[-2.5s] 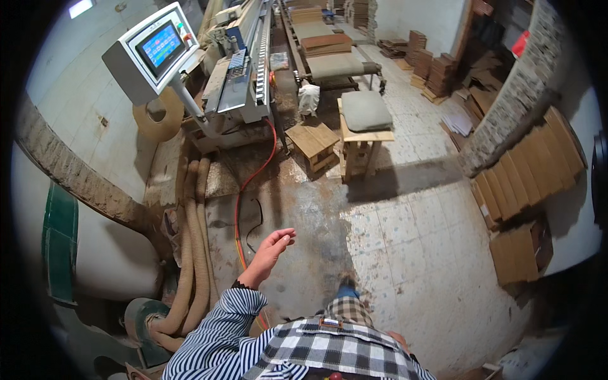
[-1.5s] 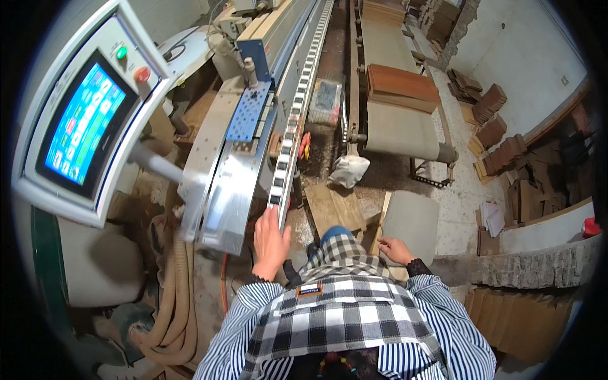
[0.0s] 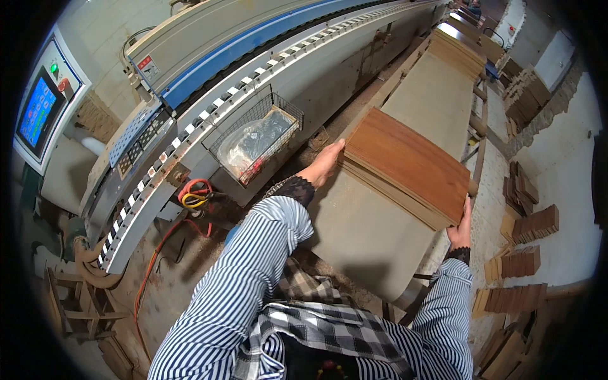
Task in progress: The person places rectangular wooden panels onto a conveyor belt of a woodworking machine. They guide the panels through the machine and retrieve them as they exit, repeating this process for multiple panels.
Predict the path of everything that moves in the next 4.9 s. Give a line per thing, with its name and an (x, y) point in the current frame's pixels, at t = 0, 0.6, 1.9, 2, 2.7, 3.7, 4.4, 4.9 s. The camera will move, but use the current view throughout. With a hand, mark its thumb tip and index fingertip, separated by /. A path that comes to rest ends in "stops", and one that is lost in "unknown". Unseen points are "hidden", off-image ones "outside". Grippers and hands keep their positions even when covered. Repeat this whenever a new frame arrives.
stack of brown wooden panels: (404, 168) (401, 172) (340, 249) (331, 250) (194, 284) (199, 282) (206, 280) (208, 276)
brown wooden panel: hidden hidden hidden hidden hidden (67, 241) (41, 245) (43, 192)
left hand: (344, 140)/(339, 144) (346, 144)/(343, 149) (260, 250)/(272, 238) (250, 254)/(262, 240) (165, 327)/(164, 313) (124, 251)/(112, 236) (127, 213)/(120, 210) (133, 209)/(126, 197)
right hand: (469, 199)/(457, 192) (465, 199)/(454, 197) (435, 263)/(420, 253) (429, 262)/(414, 251) (253, 243)/(246, 231) (185, 155)/(184, 156) (272, 261)/(277, 242) (275, 252)/(286, 249)

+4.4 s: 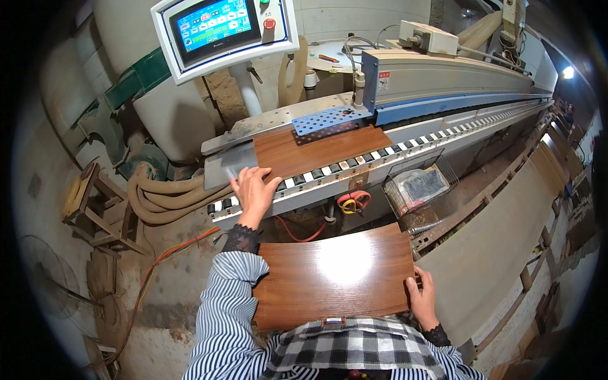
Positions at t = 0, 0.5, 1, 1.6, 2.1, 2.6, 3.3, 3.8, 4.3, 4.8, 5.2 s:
stack of brown wooden panels: (334, 277) (335, 274) (342, 274) (328, 275) (328, 275) (327, 274) (396, 276) (472, 278) (469, 282) stops
brown wooden panel: (321, 148) (496, 126) (496, 126) (496, 126) (496, 126) (496, 126) (496, 126) (496, 126) (496, 126) (496, 126) hidden
brown wooden panel: hidden hidden hidden (313, 181) (294, 154) (289, 156) (289, 156) (289, 156) (289, 156) (289, 156) (283, 154)
left hand: (279, 181)/(268, 173) (290, 181)/(284, 166) (253, 210)/(254, 198) (259, 224)/(251, 201) (253, 188)/(242, 174) (248, 227)/(233, 210) (320, 253)/(327, 251) (456, 241)/(453, 249) (319, 284)/(317, 273) (238, 247)/(235, 243) (239, 199)/(229, 181)
right hand: (409, 281)/(415, 268) (411, 275)/(418, 276) (438, 268)/(431, 269) (392, 182)/(382, 185) (414, 258)/(420, 242) (416, 262)/(412, 253) (460, 290)/(450, 284) (500, 323)/(493, 321) (453, 291)/(459, 277) (379, 222)/(380, 219) (409, 237)/(413, 224)

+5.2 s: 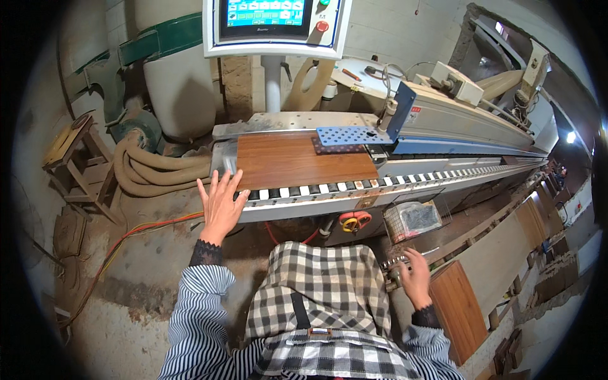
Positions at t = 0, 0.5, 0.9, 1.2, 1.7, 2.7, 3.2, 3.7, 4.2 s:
brown wooden panel: (304, 160) (329, 161) (366, 164) (476, 168) stops
brown wooden panel: hidden hidden (450, 310) (447, 312) (413, 246) (324, 165) (325, 166) stops
left hand: (245, 194)/(238, 173) (279, 185)/(274, 169) (305, 182)/(296, 165) (301, 186)/(293, 173) (317, 260)/(317, 227) (264, 186)/(253, 167) unknown
right hand: (402, 266)/(408, 254) (430, 308)/(449, 296) (405, 325)/(415, 317) (451, 338)/(440, 337) (427, 280)/(423, 274) (426, 288)/(434, 276) (406, 315)/(409, 309) (434, 317)/(423, 318) (438, 320)/(424, 321)

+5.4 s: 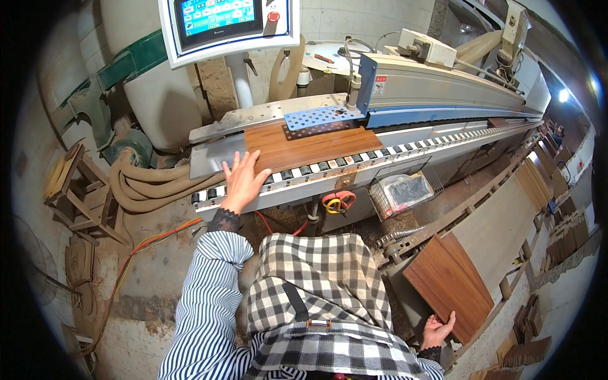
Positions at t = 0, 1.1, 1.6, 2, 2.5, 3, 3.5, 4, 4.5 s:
brown wooden panel: (311, 146) (338, 206) stops
brown wooden panel: (447, 288) (273, 182) (271, 148) (273, 148) (273, 152) (282, 154) (284, 152) (285, 151) (310, 147)
left hand: (269, 172)/(257, 152) (236, 226)/(222, 206) (249, 177)/(239, 163) (250, 177)/(232, 160) (240, 182)/(225, 166) (235, 184)/(221, 166) unknown
right hand: (455, 311)/(448, 310) (306, 192)/(304, 196) (407, 245)/(410, 232) (420, 263)/(427, 248) (432, 288)/(420, 290) (437, 294)/(426, 295) (441, 299)/(427, 302) (452, 308)/(437, 309) (456, 313)/(447, 313)

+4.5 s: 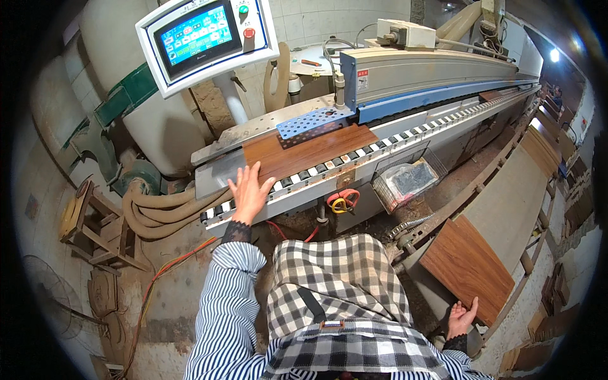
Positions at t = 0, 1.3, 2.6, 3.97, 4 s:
brown wooden panel: (308, 150) (468, 98) stops
brown wooden panel: (466, 270) (269, 174) (274, 161) stops
left hand: (274, 180)/(257, 164) (238, 212)/(226, 198) (247, 193)/(227, 177) (243, 196)/(225, 179) (243, 196)/(226, 179)
right hand: (478, 297)/(469, 298) (348, 208)/(341, 202) (460, 277)/(452, 281) (468, 284)/(455, 288) (469, 285)/(456, 288)

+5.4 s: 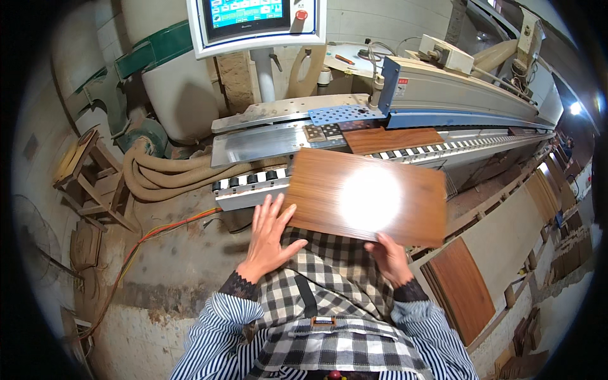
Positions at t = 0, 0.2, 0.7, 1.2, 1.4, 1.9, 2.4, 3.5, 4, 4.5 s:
brown wooden panel: (366, 198) (308, 182) (290, 147) (294, 143) (294, 145) (296, 142) (296, 144) (299, 145) (335, 141) (377, 142)
brown wooden panel: hidden hidden hidden hidden (460, 292) (456, 293) (453, 294) (453, 294) (452, 294) (442, 264)
left hand: (304, 239)/(293, 204) (270, 225)/(257, 201) (261, 176)/(247, 160) (260, 172)/(244, 154) (259, 172)/(242, 154) (260, 171)/(243, 154) (252, 174)/(236, 154) (246, 174)/(233, 155) (298, 164)/(281, 144) (305, 189)/(296, 163)
right hand: (381, 236)/(374, 233) (328, 204)/(320, 208) (400, 247)/(403, 234) (428, 279)/(429, 266) (414, 292)/(417, 283) (446, 298)/(436, 300) (447, 301)/(433, 301) (458, 318)/(446, 316) (458, 320)/(449, 320) (453, 304)/(451, 299)

